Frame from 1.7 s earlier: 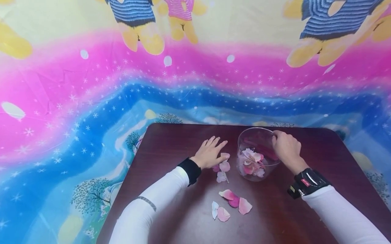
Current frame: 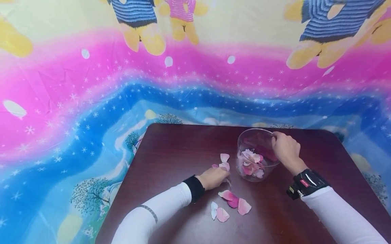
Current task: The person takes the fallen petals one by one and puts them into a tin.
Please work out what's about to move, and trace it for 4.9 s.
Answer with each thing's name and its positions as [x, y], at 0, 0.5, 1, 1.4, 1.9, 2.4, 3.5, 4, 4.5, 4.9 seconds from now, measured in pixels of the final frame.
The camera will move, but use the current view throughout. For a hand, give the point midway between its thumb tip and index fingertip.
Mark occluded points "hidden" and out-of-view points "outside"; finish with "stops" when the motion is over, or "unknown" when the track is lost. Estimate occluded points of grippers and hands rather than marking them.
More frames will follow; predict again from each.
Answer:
pale pink blossom with stem: [227, 180] [230, 170] [234, 158] [243, 149] [254, 141] hidden hidden hidden hidden hidden
left hand: [227, 181] [228, 167] [236, 160] [244, 151] [253, 142] [266, 151] [236, 146] [220, 160] [218, 174] [219, 174]

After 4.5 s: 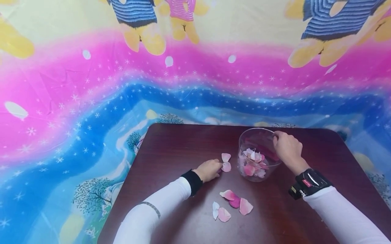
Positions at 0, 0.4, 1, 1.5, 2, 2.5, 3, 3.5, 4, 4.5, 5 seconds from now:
light pink round petal: [226, 167] [224, 172] [227, 165] [234, 157] [245, 150] [259, 145] hidden hidden hidden hidden hidden
left hand: [220, 174] [220, 173] [221, 166] [226, 157] [236, 151] [251, 145] [264, 149] unknown

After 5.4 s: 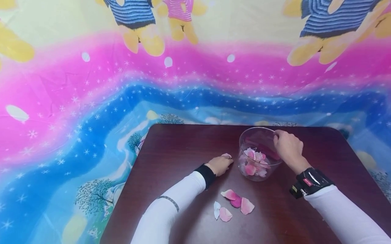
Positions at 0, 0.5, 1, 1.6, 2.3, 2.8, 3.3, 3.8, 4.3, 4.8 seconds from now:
left hand: [231, 165] [224, 168] [223, 173] [225, 159] [237, 151] [252, 143] [268, 152] unknown

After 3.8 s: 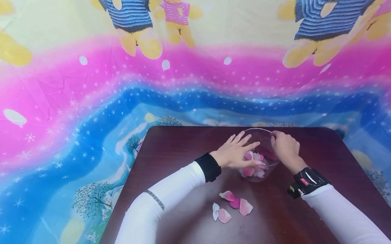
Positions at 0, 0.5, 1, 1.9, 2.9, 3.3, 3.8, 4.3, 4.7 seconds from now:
pink and cream petal: [227, 196] [227, 196] [227, 196] [227, 196] [232, 197] [233, 197] [232, 194] [233, 181] [236, 172]

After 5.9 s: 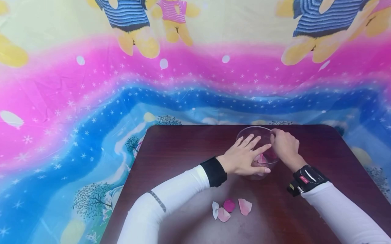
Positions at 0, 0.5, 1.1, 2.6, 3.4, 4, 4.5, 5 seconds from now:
left hand: [271, 157] [272, 165] [271, 178] [256, 221] [245, 214] [249, 209] [257, 192] [263, 185]

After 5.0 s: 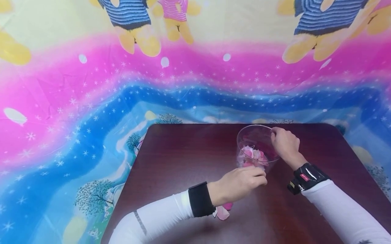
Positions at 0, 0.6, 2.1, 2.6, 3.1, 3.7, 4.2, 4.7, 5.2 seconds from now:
left hand: [263, 183] [265, 148] [262, 158] [258, 166] [253, 178] [248, 204] [238, 213] [231, 210] [228, 209]

